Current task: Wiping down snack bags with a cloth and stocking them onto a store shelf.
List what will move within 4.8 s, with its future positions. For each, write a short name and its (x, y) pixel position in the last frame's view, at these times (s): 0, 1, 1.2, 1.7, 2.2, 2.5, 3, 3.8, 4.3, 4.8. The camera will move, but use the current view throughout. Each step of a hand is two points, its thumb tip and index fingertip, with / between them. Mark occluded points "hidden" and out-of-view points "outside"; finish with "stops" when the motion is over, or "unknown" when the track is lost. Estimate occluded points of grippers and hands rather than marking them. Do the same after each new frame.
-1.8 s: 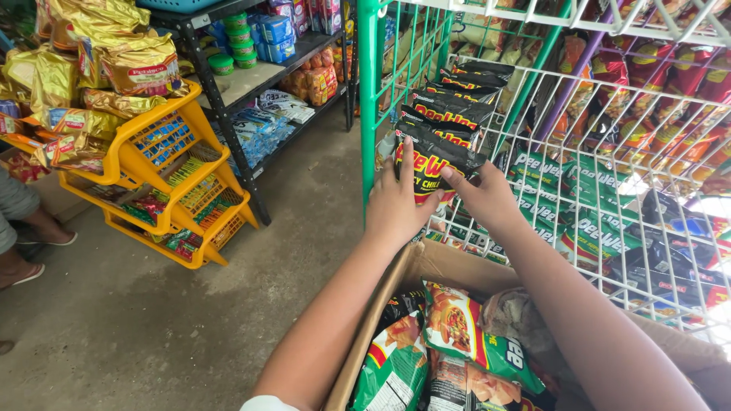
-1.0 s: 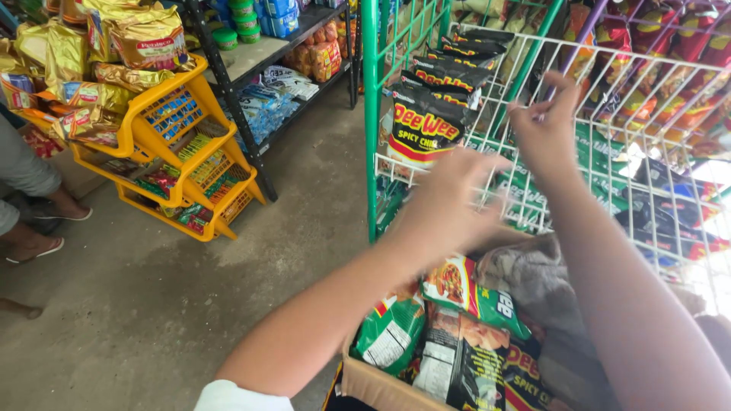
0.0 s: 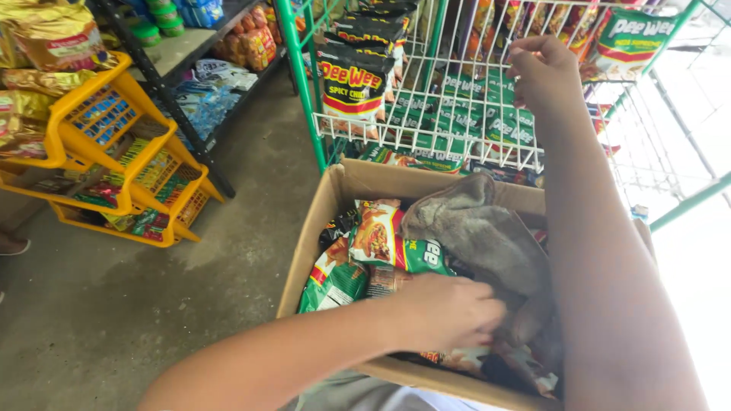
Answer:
grey wiping cloth: (480, 234) (519, 214) (469, 230) (512, 197) (524, 200) (440, 249) (487, 268) (464, 276) (534, 213) (489, 277)
black PeeWee Spicy Chili snack bag: (394, 285) (425, 261) (428, 283) (450, 221) (429, 232) (428, 288) (444, 277) (434, 283) (443, 260) (447, 269)
left hand: (479, 338)/(475, 323) (399, 250)/(426, 209) (414, 235)/(433, 217) (416, 242)/(406, 181) (427, 238)/(425, 231) (436, 275)/(434, 247) (448, 298)/(454, 247) (440, 297)/(443, 261) (441, 270)/(429, 244) (447, 295)/(450, 233)
right hand: (517, 57)/(513, 49) (502, 196)/(527, 177) (457, 253)/(470, 194) (476, 192)/(497, 145) (523, 209)/(538, 150) (426, 266)/(456, 216) (503, 183)/(489, 178) (445, 233)/(451, 204) (527, 207)/(555, 158) (510, 172)/(490, 171)

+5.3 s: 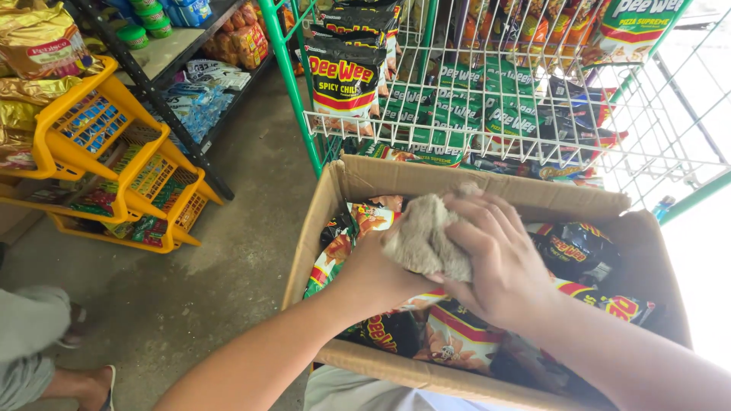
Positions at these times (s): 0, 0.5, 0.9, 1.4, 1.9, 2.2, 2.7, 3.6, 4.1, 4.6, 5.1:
grey wiping cloth: (432, 240) (511, 253) (443, 267) (563, 194) (458, 245) (370, 265) (361, 252) (370, 262) (400, 256) (403, 266) (415, 261)
black PeeWee Spicy Chili snack bag: (423, 297) (454, 259) (435, 282) (448, 255) (417, 276) (379, 299) (364, 295) (359, 304) (377, 289) (384, 286) (387, 281)
left hand: (440, 276)/(434, 248) (448, 292)/(445, 235) (437, 298)/(435, 262) (445, 277)/(422, 224) (413, 296)/(404, 246) (397, 300)/(385, 267) (380, 305)/(366, 260) (377, 310)/(371, 304) (389, 312)/(374, 261) (393, 306)/(373, 263) (393, 306)/(374, 265)
right hand: (432, 278)/(456, 224) (559, 160)/(549, 151) (445, 267)/(448, 225) (588, 164)/(599, 119) (463, 251)/(473, 215) (377, 310)/(372, 242) (377, 284)/(379, 240) (367, 335)/(355, 305) (403, 274)/(407, 246) (398, 261)/(398, 227) (403, 236)/(404, 215)

